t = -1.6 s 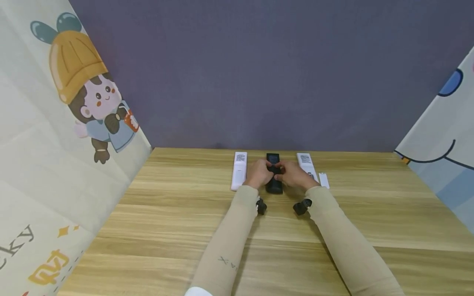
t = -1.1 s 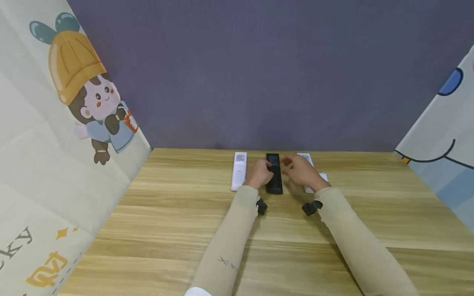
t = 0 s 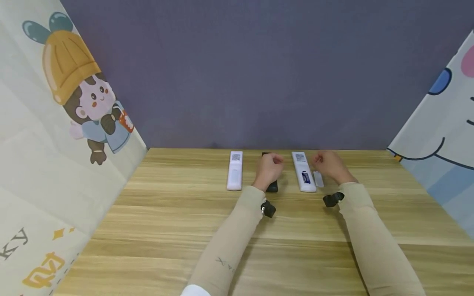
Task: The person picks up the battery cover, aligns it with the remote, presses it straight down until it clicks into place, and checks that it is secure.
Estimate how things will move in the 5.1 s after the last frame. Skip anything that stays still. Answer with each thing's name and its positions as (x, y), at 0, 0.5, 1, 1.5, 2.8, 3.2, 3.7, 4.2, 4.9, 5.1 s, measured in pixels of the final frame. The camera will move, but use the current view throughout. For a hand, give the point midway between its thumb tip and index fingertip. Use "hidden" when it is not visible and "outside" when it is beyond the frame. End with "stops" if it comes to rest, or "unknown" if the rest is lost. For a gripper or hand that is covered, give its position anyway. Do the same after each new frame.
left hand: (286, 162) (301, 172) (306, 176) (308, 174) (308, 174) (310, 176) (311, 174) (304, 170) stops
right hand: (318, 164) (320, 174) (322, 175) stops

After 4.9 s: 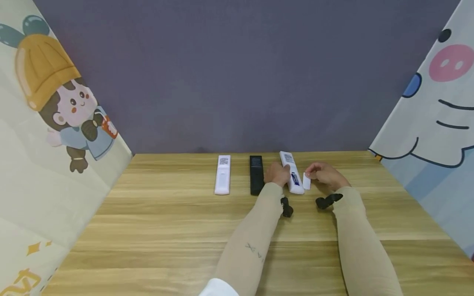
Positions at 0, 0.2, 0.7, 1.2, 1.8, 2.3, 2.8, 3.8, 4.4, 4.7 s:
white battery cover: (307, 181) (307, 181) (308, 178) (311, 174) (314, 167) (310, 168) (307, 170) (301, 174) stops
left hand: (289, 170) (290, 170) (293, 167) (298, 164) stops
right hand: (309, 176) (309, 175) (310, 173) (314, 167) (317, 158) (314, 157) (312, 160) (306, 164) stops

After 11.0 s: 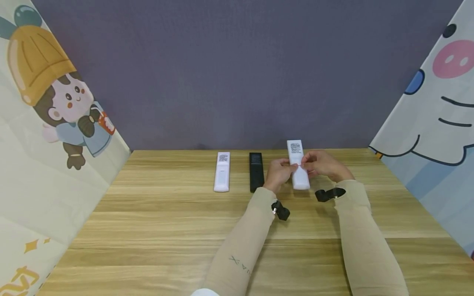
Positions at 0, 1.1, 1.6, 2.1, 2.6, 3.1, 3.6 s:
left hand: (299, 163) (296, 173) (296, 174) (295, 176) (295, 177) (294, 176) (294, 171)

